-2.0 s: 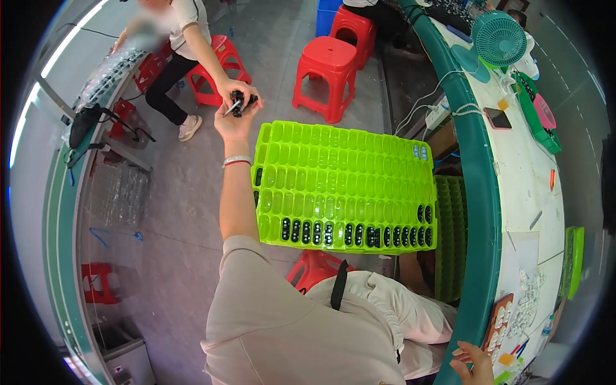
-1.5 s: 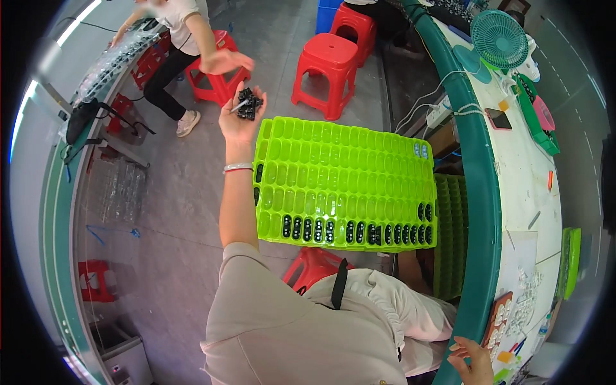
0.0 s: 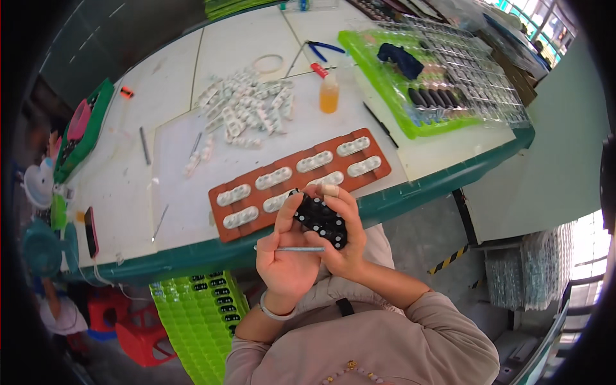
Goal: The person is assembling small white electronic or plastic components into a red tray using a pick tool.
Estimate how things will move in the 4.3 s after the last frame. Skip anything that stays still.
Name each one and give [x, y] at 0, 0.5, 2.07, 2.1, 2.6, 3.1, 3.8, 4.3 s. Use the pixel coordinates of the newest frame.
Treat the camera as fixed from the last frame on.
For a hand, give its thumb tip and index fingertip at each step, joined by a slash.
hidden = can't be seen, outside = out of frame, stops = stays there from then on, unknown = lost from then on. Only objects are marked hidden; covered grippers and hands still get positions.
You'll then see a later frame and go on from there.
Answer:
bunch of black plastic parts: [321, 219] [413, 159] [423, 138] [423, 138] [423, 138] [423, 138] hidden hidden
silver pick tool: [291, 249] [380, 190] [194, 168] [196, 169] [200, 181] [202, 183] [198, 183] [192, 187]
left hand: [270, 235]/[297, 194] [375, 172]/[402, 148] [208, 175]/[211, 166] [210, 176]/[212, 168] [219, 190]/[217, 180] [223, 194]/[220, 183] [223, 195]/[219, 185] [214, 190]/[207, 186]
right hand: [306, 235]/[325, 194] [414, 160]/[421, 147] [318, 156]/[298, 138] [313, 155]/[294, 138] [255, 183]/[251, 181] [244, 188]/[249, 191] [242, 189]/[249, 190] [242, 189]/[240, 189]

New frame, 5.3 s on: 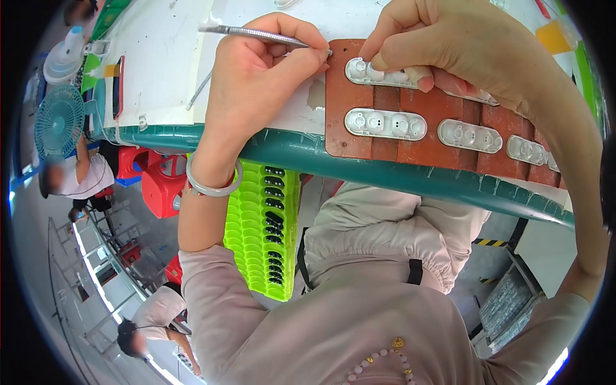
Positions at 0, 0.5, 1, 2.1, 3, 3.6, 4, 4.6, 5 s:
silver pick tool: [266, 37] [274, 42] [275, 43] [289, 42] [227, 38] [378, 150] [549, 125] [552, 120] [550, 126]
left hand: [318, 52]/[320, 46] [320, 51]/[321, 37] [326, 55]/[319, 50] [348, 64]/[335, 53] [287, 44]/[273, 35] [442, 156]/[434, 112] [561, 162]/[560, 137] [555, 150]/[556, 131] [554, 150]/[556, 136]
right hand: [374, 61]/[388, 82] [376, 62]/[388, 81] [380, 65]/[373, 69] [378, 64]/[387, 83] [368, 57]/[384, 70] [539, 76]/[526, 73] [560, 178]/[550, 158] [562, 157]/[546, 159] [559, 149]/[550, 160]

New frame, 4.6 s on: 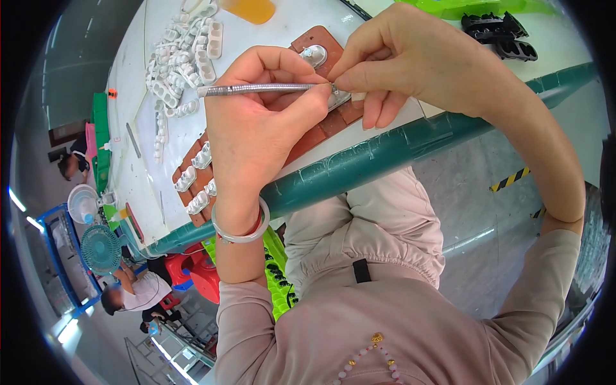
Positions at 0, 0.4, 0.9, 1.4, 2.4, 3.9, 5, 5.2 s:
silver pick tool: [267, 89] [271, 94] [267, 90] [266, 94] [255, 99] [246, 106] [243, 111] [249, 111]
left hand: [324, 88]/[306, 73] [322, 89]/[308, 78] [319, 91]/[305, 73] [321, 92]/[307, 79] [302, 103]/[287, 83] [298, 108]/[284, 94] [293, 116]/[277, 95] [299, 116]/[282, 94]
right hand: [343, 79]/[344, 99] [335, 77]/[348, 95] [339, 81]/[354, 87] [338, 79]/[349, 86] [329, 87]/[346, 93] [321, 94]/[352, 104] [311, 102]/[332, 107] [318, 99]/[337, 105]

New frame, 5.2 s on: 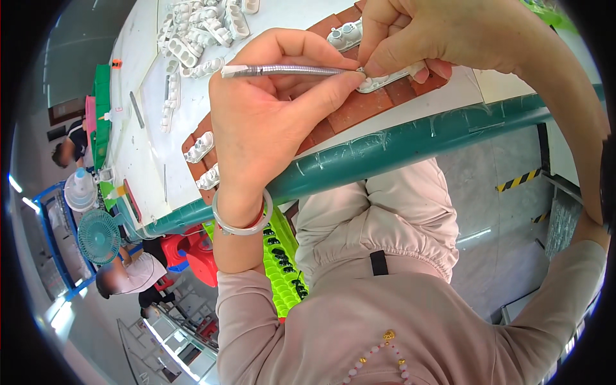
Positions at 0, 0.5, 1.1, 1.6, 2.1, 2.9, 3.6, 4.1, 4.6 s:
silver pick tool: [293, 70] [287, 72] [290, 74] [215, 86] [261, 94] [157, 135] [171, 128] [171, 132] [172, 141]
left hand: [350, 82]/[335, 56] [345, 84]/[329, 56] [352, 78]/[335, 59] [270, 81]/[252, 57] [313, 96]/[299, 73] [176, 128]/[170, 125] [195, 126]/[193, 127] [195, 130]/[195, 129] [192, 134]/[192, 130]
right hand: [380, 66]/[392, 77] [380, 70]/[393, 79] [382, 66]/[398, 79] [364, 72]/[373, 66] [368, 71]/[384, 86] [400, 66]/[401, 71] [425, 58]/[424, 62] [439, 57]/[439, 57] [436, 61]/[435, 63]

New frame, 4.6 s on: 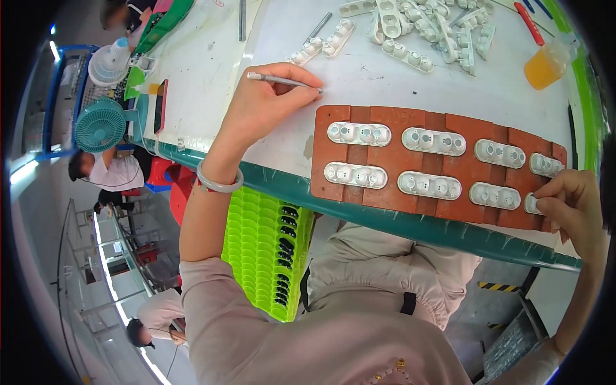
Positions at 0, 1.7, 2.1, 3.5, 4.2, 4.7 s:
silver pick tool: [284, 82] [285, 66] [235, 92] [497, 240] stops
thin black blade tool: [574, 138] [574, 138] [574, 138] [510, 251] [503, 249] [510, 255]
left hand: [315, 92]/[315, 87] [326, 82]/[322, 81] [254, 90]/[256, 82] [478, 258]/[494, 251] stops
right hand: [546, 200]/[545, 201] [550, 209]/[546, 202] [583, 173]/[580, 165] [506, 258]/[519, 268] [506, 256]/[515, 275] [506, 264]/[516, 275]

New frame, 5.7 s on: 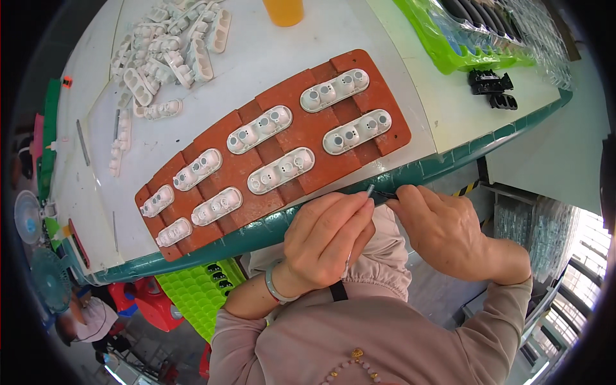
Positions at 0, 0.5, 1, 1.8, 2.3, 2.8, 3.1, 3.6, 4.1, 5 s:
silver pick tool: [354, 236] [352, 233] [351, 232] [350, 232] [350, 231] [257, 244] [170, 157] [221, 138] [252, 114] [276, 121]
thin black blade tool: [390, 195] [390, 196] [386, 198] [384, 201] [402, 192] [416, 67] [443, 85] [443, 85] [443, 85] hidden
left hand: [359, 215]/[367, 203] [353, 213]/[364, 202] [352, 211]/[364, 201] [353, 213]/[363, 202] [353, 213]/[364, 200] [295, 241]/[283, 226] [198, 165]/[203, 134] [261, 158]/[253, 96] [284, 150]/[280, 106] [281, 152]/[282, 134]
right hand: [395, 208]/[412, 210] [393, 210]/[406, 210] [386, 212]/[406, 217] [385, 215]/[398, 211] [402, 208]/[409, 192] [434, 92]/[427, 59] [369, 121]/[347, 105] [331, 133]/[316, 127] [320, 152]/[313, 157] [312, 138]/[319, 156]

